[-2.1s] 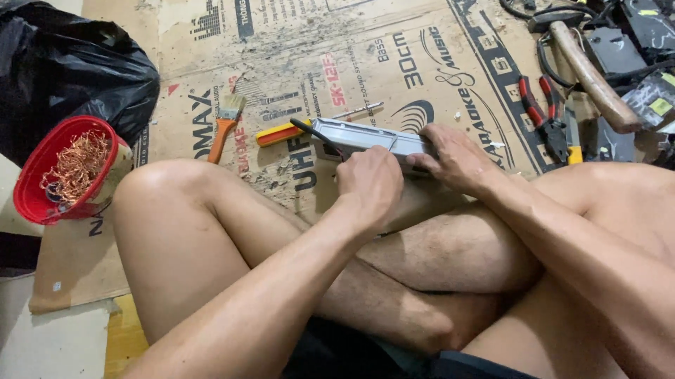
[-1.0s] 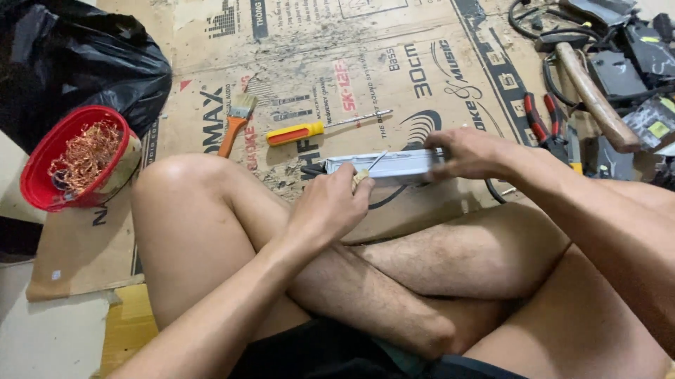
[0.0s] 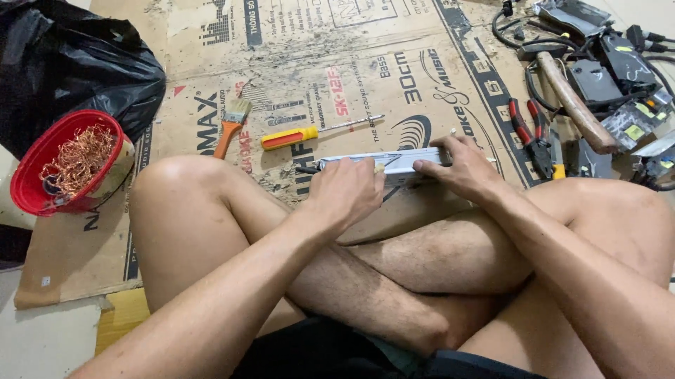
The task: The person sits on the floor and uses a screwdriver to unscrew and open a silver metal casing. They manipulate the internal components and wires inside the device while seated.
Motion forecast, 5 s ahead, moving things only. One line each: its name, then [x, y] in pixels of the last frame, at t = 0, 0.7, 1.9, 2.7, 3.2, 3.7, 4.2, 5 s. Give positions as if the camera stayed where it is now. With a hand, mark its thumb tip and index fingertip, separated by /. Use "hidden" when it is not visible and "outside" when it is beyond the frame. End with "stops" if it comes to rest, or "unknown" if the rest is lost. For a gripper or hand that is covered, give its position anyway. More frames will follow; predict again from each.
silver metal casing with black cables: [384, 163] [379, 158] [390, 130] [390, 128] [387, 123] [371, 154] [362, 166] [369, 169]
small screwdriver with cream handle: [380, 168] [396, 161] [405, 139] [397, 145] [400, 141] [328, 146] [349, 153] [370, 183]
left hand: [381, 174]/[366, 179] [397, 174]/[387, 184] [400, 155]/[391, 157] [389, 158]/[387, 167] [408, 148]/[395, 164] [336, 149]/[338, 165] [355, 154]/[354, 181] [373, 195]/[358, 203]
right hand: [413, 165]/[431, 145] [414, 160]/[426, 146] [420, 153]/[434, 143] [419, 156]/[433, 145] [419, 153]/[432, 139] [410, 167]/[406, 147] [391, 184]/[394, 160] [403, 173]/[417, 150]

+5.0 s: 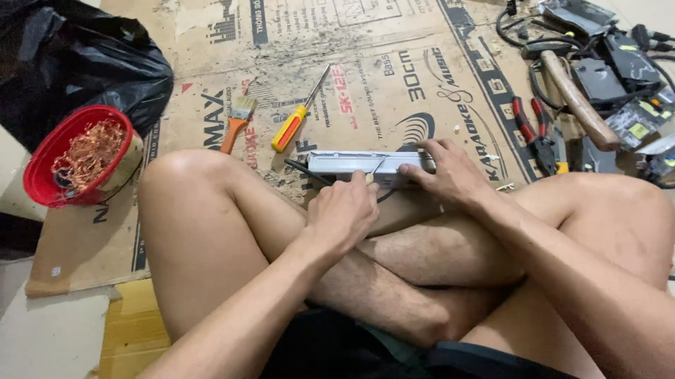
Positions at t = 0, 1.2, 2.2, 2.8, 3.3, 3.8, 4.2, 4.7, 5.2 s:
silver metal casing with black cables: [369, 164] [371, 163] [374, 164] [375, 164] [354, 162] [396, 148] [402, 143] [417, 153] [392, 166]
small screwdriver with cream handle: [370, 177] [379, 173] [377, 170] [362, 165] [316, 136] [300, 131] [336, 147] [331, 149] [333, 156]
left hand: [372, 189]/[358, 197] [384, 181]/[377, 203] [377, 177]/[363, 189] [374, 171]/[365, 176] [321, 140]/[327, 145] [304, 135]/[315, 143] [344, 149]/[346, 160] [342, 153]/[339, 159] [325, 159]/[337, 164]
right hand: [402, 168]/[417, 146] [402, 170]/[416, 155] [406, 166]/[432, 146] [446, 156]/[456, 149] [359, 170]/[345, 154] [413, 145]/[396, 145] [391, 148]/[412, 146] [407, 168]/[412, 136] [380, 185]/[388, 157]

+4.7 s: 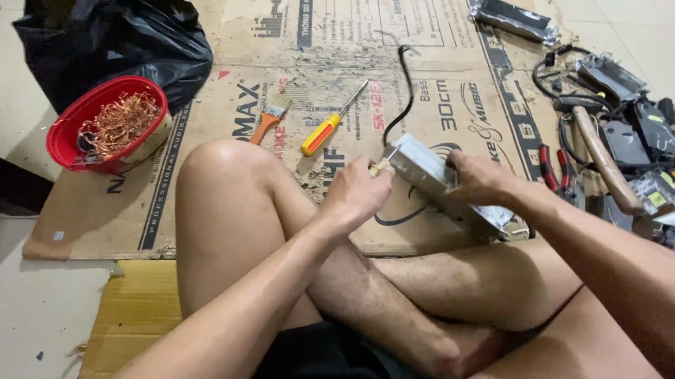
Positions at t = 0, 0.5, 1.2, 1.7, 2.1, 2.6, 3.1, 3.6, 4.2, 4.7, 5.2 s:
silver metal casing with black cables: [451, 186] [426, 194] [429, 189] [437, 193] [450, 200] [447, 201] [444, 196] [446, 200] [442, 196] [454, 188] [502, 205]
small screwdriver with cream handle: [380, 165] [380, 172] hidden hidden [400, 161] [398, 161] [396, 162] [394, 162] [414, 158] [433, 155] [433, 167]
left hand: [392, 173]/[382, 176] [373, 175]/[380, 181] [407, 186]/[401, 178] [403, 174]/[400, 174] [399, 166]/[402, 165] [404, 154]/[392, 171] [404, 182]/[402, 180] [395, 175]/[400, 173] [419, 185]/[413, 182] [439, 163]/[437, 158] [441, 170]/[434, 166]
right hand: [439, 199]/[449, 168] [411, 210]/[422, 184] [419, 206]/[431, 183] [424, 203]/[441, 188] [426, 202]/[441, 187] [428, 205]/[443, 187] [429, 203]/[439, 187] [422, 205]/[439, 187] [430, 196]/[439, 185] [443, 200]/[461, 184] [493, 218]/[513, 198]

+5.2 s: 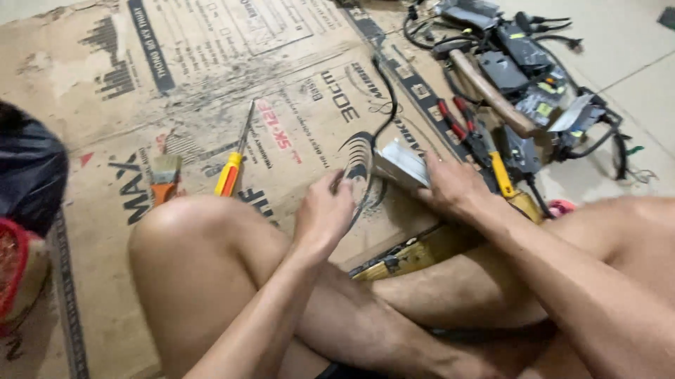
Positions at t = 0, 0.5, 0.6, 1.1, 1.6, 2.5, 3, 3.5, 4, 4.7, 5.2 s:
silver metal casing with black cables: [424, 175] [422, 186] [421, 185] [433, 197] [434, 197] [433, 196] [438, 195] [438, 197] [438, 194] [443, 197] [446, 196]
small screwdriver with cream handle: [340, 179] [372, 170] [371, 176] [370, 182] [371, 177] [373, 180] [377, 176] [378, 179] [374, 179] [381, 177] [386, 175]
left hand: [347, 182]/[342, 175] [374, 187]/[375, 173] [372, 187]/[373, 175] [367, 188]/[374, 186] [361, 184]/[371, 182] [389, 195]/[389, 184] [386, 195]/[384, 185] [391, 196]/[386, 182] [383, 190]/[380, 182] [389, 190]/[385, 192] [399, 170]/[403, 183]
right hand: [421, 191]/[431, 164] [413, 200]/[428, 182] [415, 198]/[430, 182] [416, 210]/[430, 188] [412, 207]/[427, 188] [430, 194]/[427, 180] [431, 202]/[427, 179] [431, 199]/[427, 181] [420, 203]/[432, 183] [423, 200]/[431, 181] [434, 194]/[432, 181]

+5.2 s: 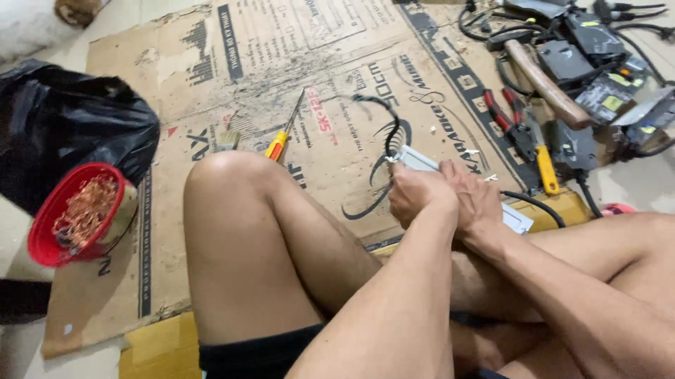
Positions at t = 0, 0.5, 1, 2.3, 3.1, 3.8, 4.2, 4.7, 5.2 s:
left hand: [404, 158]/[411, 172] [390, 172]/[395, 168] [402, 175]/[399, 167] [388, 176]/[389, 167] [385, 176]/[389, 175] [386, 173]/[388, 180] [381, 177]/[384, 186] [402, 176]/[399, 164] [393, 163]/[402, 171]

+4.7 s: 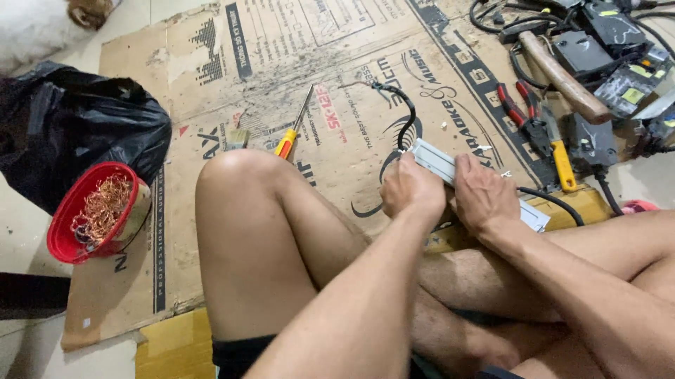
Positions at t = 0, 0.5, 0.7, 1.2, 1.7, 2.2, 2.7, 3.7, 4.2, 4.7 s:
silver metal casing with black cables: [475, 185] [481, 185] [481, 182] [481, 180] [475, 179] [479, 177] [479, 181] [479, 180] [479, 177] [459, 170]
small screwdriver with cream handle: hidden hidden hidden hidden [410, 149] hidden hidden [420, 160] [414, 159] [369, 146]
left hand: [419, 172]/[415, 160] [410, 159]/[419, 167] [419, 165]/[421, 164] [421, 155]/[424, 154] [404, 173]/[409, 166] [421, 161]/[420, 156] [406, 165]/[411, 164] [411, 152]/[423, 149] [410, 146]/[414, 155] [367, 149]/[366, 146]
right hand: [464, 192]/[465, 168] [459, 190]/[470, 171] [465, 191]/[472, 167] [465, 188]/[475, 163] [462, 188]/[473, 162] [467, 187]/[474, 161] [467, 188]/[474, 162] [463, 189]/[475, 165] [453, 183]/[475, 164] [450, 181]/[468, 161]

